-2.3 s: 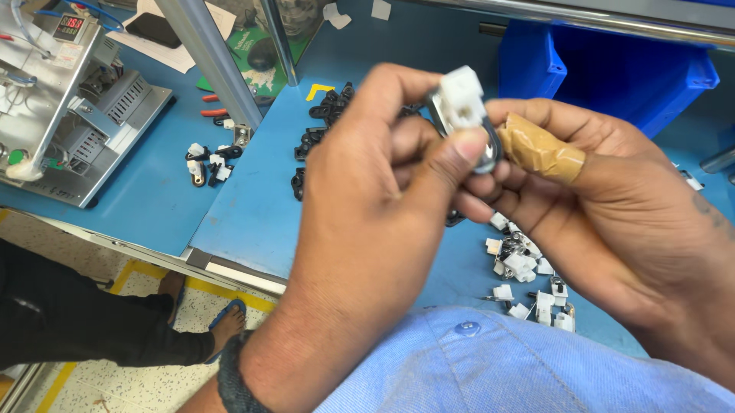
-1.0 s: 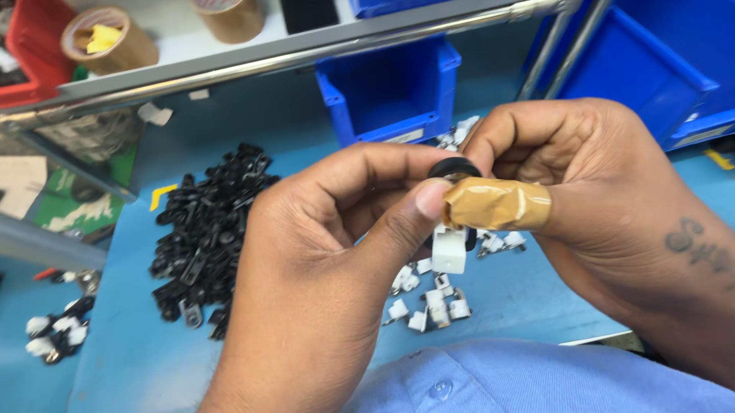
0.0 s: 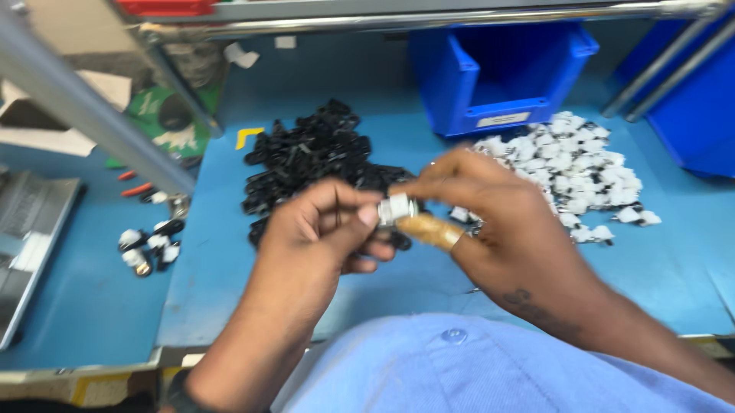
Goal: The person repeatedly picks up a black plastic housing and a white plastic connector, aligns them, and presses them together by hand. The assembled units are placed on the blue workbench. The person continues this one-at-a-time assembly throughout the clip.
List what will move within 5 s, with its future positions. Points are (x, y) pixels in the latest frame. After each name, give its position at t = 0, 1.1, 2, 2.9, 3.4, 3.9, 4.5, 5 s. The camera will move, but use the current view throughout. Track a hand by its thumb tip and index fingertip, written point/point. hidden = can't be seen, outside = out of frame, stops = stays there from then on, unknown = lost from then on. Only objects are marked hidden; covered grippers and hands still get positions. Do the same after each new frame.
black plastic housing: (396, 216) (110, 264) (110, 264) (110, 264) hidden hidden hidden hidden
white plastic connector: (397, 208) (98, 267) (98, 267) (98, 267) hidden hidden hidden hidden
black plastic housing: hidden hidden (436, 217) (316, 154) (291, 120) (378, 160) (319, 164) (281, 154)
white plastic connector: hidden (474, 247) (459, 211) (366, 155) (309, 122) (383, 158) (324, 157) (298, 148)
left hand: (367, 216)/(381, 212) (376, 249)/(379, 231) (445, 206)/(449, 196) (315, 179)/(331, 137) (287, 146)/(302, 93) (358, 185)/(385, 130) (315, 182)/(332, 149) (289, 178)/(283, 139)
right hand: (407, 231)/(397, 190) (467, 255)/(465, 240) (453, 226)/(455, 202) (376, 172)/(368, 163) (338, 151)/(332, 119) (394, 178)/(403, 168) (345, 178)/(336, 175) (349, 186)/(335, 165)

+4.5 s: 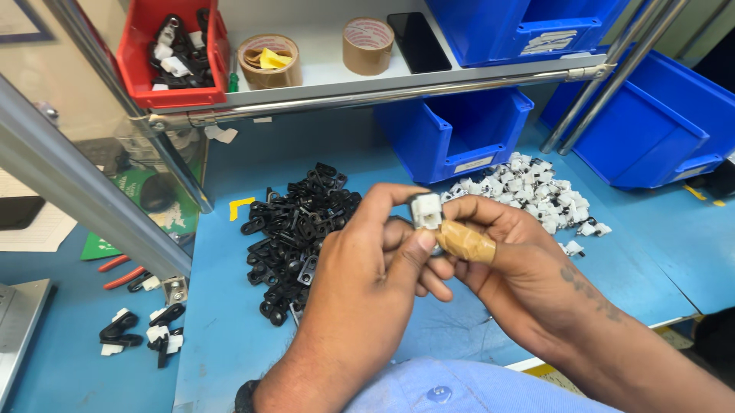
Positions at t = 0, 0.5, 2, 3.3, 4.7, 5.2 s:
black plastic housing: (423, 218) (388, 214) (387, 214) hidden hidden hidden
white plastic connector: (427, 211) (404, 207) (385, 247) hidden hidden hidden
black plastic housing: hidden hidden hidden hidden (402, 239) (438, 251)
white plastic connector: hidden hidden hidden (500, 270) (424, 238) (459, 249)
left hand: (430, 233)/(432, 203) (423, 232)/(410, 200) (370, 210)/(381, 198) (264, 281)/(262, 271) (403, 247)/(405, 232) (443, 265)/(448, 238)
right hand: (453, 227)/(430, 225) (450, 233)/(417, 217) (402, 238)/(398, 231) (494, 277)/(504, 262) (426, 254)/(420, 230) (466, 266)/(456, 245)

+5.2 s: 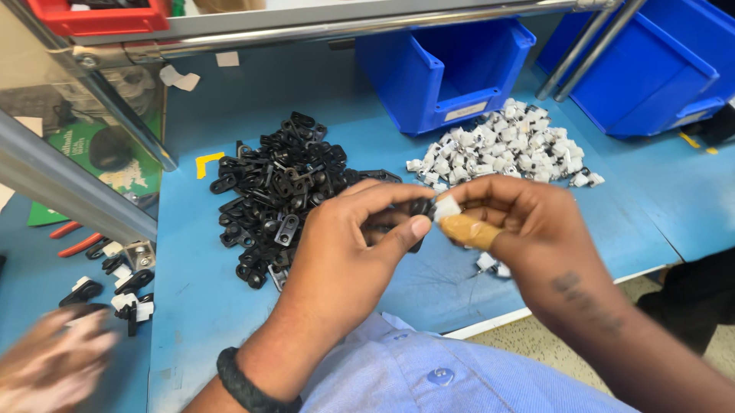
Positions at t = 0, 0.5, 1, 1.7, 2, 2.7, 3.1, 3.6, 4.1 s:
black plastic housing: (421, 211) (548, 154) outside outside outside outside outside outside (222, 308)
white plastic connector: (446, 208) (574, 149) outside outside outside outside outside outside (234, 288)
left hand: (427, 226)/(433, 197) (561, 175)/(547, 127) outside outside outside outside outside outside/(733, 57) (233, 300)/(226, 300)
right hand: (452, 226)/(442, 204) (617, 164)/(599, 135) outside outside outside outside outside outside (500, 245)/(486, 233)

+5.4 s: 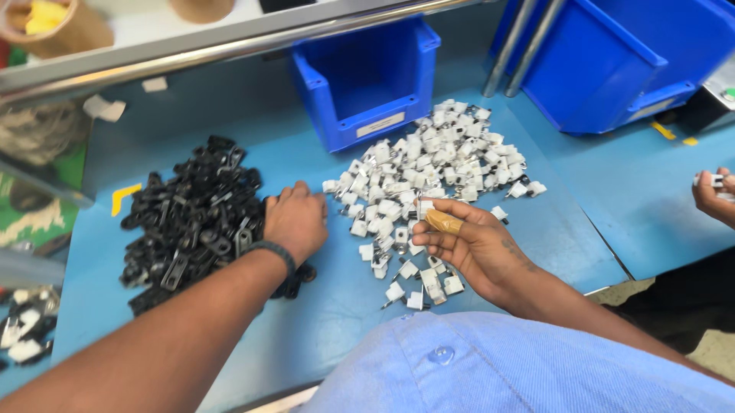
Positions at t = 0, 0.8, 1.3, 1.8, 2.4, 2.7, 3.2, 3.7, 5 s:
black plastic housing: hidden (383, 176) (424, 168) (497, 203) (729, 108) outside outside outside outside
white plastic connector: (425, 210) (395, 195) (451, 164) (525, 202) (733, 120) outside outside outside outside
left hand: (317, 221)/(321, 216) (387, 185)/(386, 173) (429, 193)/(415, 169) (501, 214)/(497, 197) (670, 165)/(657, 124) outside outside outside outside
right hand: (440, 218)/(423, 206) (400, 205)/(391, 206) (453, 190)/(447, 175) (521, 239)/(507, 209) (650, 173)/(627, 149) outside outside outside outside/(704, 39)

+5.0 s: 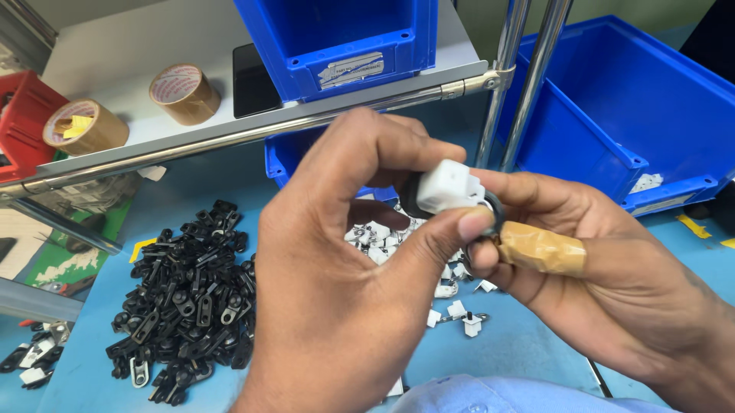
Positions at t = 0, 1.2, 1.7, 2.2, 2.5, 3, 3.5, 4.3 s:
black plastic housing: (442, 203) (370, 275) (259, 237) (177, 274) (197, 337) (110, 365) (26, 392) (26, 392)
white plastic connector: (450, 188) (370, 333) (263, 273) (182, 284) (195, 334) (104, 364) (13, 394) (13, 394)
white plastic connector: hidden hidden hidden hidden hidden hidden (294, 345) (323, 313)
left hand: (478, 217)/(444, 171) (198, 343)/(228, 318) (21, 311)/(50, 300) outside (62, 361)/(70, 363) outside (179, 338)/(179, 323) (270, 324)/(272, 304)
right hand: (527, 232)/(471, 192) (266, 324)/(282, 304) (96, 322)/(105, 315) outside (48, 383)/(58, 362) (275, 356)/(293, 344) (289, 355)/(299, 346) (321, 332)/(325, 311)

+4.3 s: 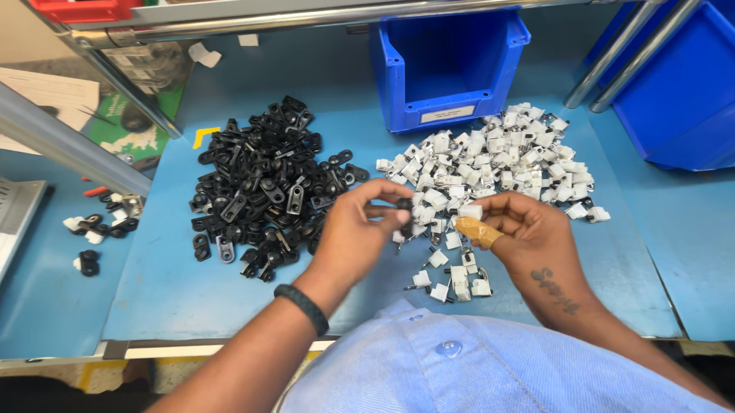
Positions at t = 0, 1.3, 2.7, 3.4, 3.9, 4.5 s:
black plastic housing: (405, 216) hidden hidden hidden (222, 175) (218, 243)
white plastic connector: (470, 213) hidden hidden (391, 189) (212, 214) (217, 237)
left hand: (410, 217)/(415, 198) (473, 175)/(458, 111) (462, 168)/(439, 122) (467, 156)/(484, 143) (386, 147)/(412, 142) (241, 241)/(254, 239)
right hand: (470, 231)/(468, 213) (503, 156)/(489, 131) (501, 175)/(463, 154) (502, 189)/(484, 171) (420, 191)/(409, 184) (272, 247)/(273, 221)

